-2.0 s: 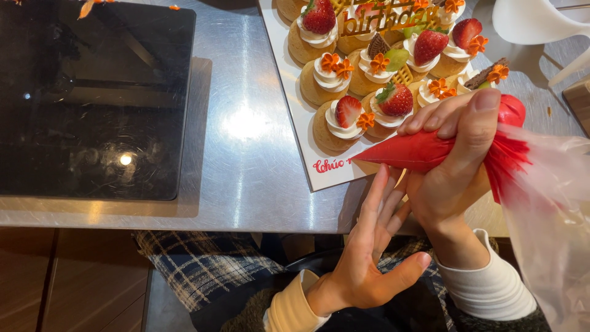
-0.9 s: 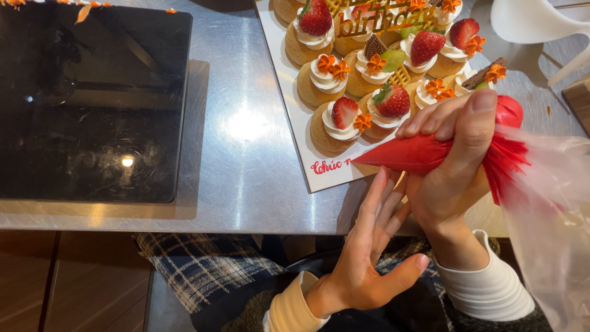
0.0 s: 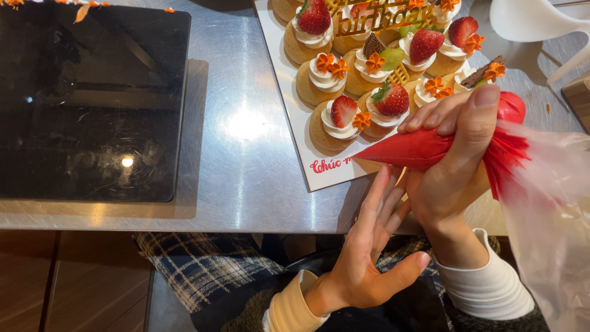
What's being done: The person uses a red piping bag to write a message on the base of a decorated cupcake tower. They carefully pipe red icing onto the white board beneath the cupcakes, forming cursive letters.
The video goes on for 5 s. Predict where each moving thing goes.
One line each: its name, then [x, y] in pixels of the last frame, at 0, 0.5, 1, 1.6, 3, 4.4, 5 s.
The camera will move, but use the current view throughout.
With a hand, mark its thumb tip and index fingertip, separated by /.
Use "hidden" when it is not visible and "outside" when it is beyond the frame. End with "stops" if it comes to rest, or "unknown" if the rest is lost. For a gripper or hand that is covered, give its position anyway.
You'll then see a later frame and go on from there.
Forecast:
right hand: [489, 96]/[446, 136] [491, 95]/[446, 138] [490, 97]/[447, 138] [491, 96]/[447, 139] [496, 96]/[450, 135] [501, 94]/[453, 137] [501, 93]/[455, 132]

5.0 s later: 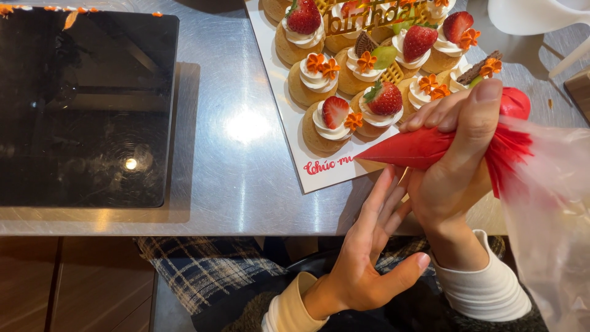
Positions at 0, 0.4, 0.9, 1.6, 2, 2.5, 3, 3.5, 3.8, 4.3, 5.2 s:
right hand: [492, 91]/[447, 131] [491, 92]/[446, 130] [494, 91]/[446, 133] [494, 91]/[448, 134] [496, 90]/[449, 133] [498, 88]/[450, 128] [500, 88]/[453, 127] [501, 89]/[454, 129] [502, 89]/[453, 130] [500, 88]/[451, 131] [505, 87]/[458, 126]

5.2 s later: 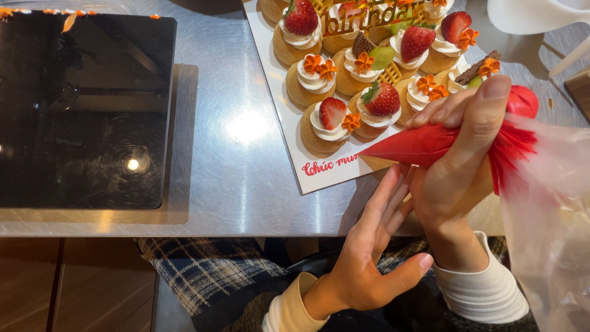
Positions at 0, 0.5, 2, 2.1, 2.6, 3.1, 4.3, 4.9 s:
red icing piping bag: [474, 144] [476, 144] [479, 144] [478, 143] [489, 146] [480, 144] stops
right hand: [500, 87]/[455, 127] [501, 88]/[453, 128] [505, 87]/[458, 128] [504, 86]/[457, 127] [522, 91]/[469, 128] [507, 89]/[457, 128] stops

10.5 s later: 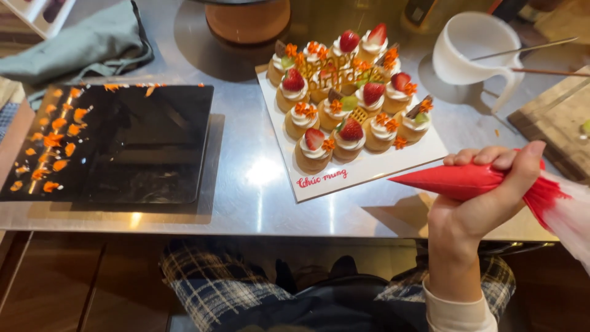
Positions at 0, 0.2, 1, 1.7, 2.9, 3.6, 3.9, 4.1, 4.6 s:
red icing piping bag: [498, 184] [521, 188] [408, 150] [393, 150] [396, 148] [387, 149] [390, 148] [394, 150] [436, 136]
right hand: [538, 146]/[497, 169] [559, 149]/[516, 169] [412, 111]/[393, 140] [399, 113]/[383, 144] [404, 113]/[387, 142] [394, 113]/[378, 143] [395, 112]/[379, 141] [401, 113]/[383, 142] [440, 96]/[420, 125]

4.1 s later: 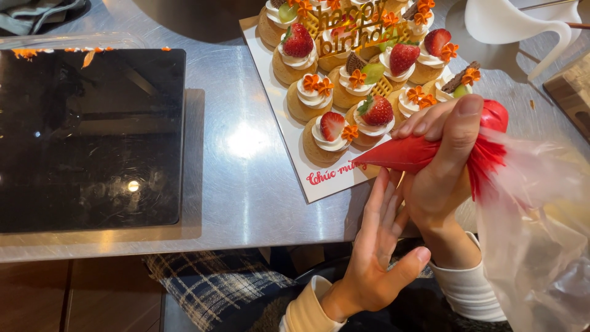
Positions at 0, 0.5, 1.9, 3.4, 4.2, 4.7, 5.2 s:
red icing piping bag: [454, 153] [516, 134] [476, 142] [469, 139] [474, 138] [476, 138] [480, 139]
left hand: [424, 250]/[385, 171] [458, 241]/[424, 161] [437, 233]/[403, 158] [434, 234]/[398, 157] [436, 234]/[401, 158] stops
right hand: [476, 103]/[433, 138] [539, 78]/[489, 115] [503, 93]/[459, 127] [494, 89]/[453, 125] [497, 89]/[454, 122] [502, 90]/[460, 124] [504, 89]/[460, 122]

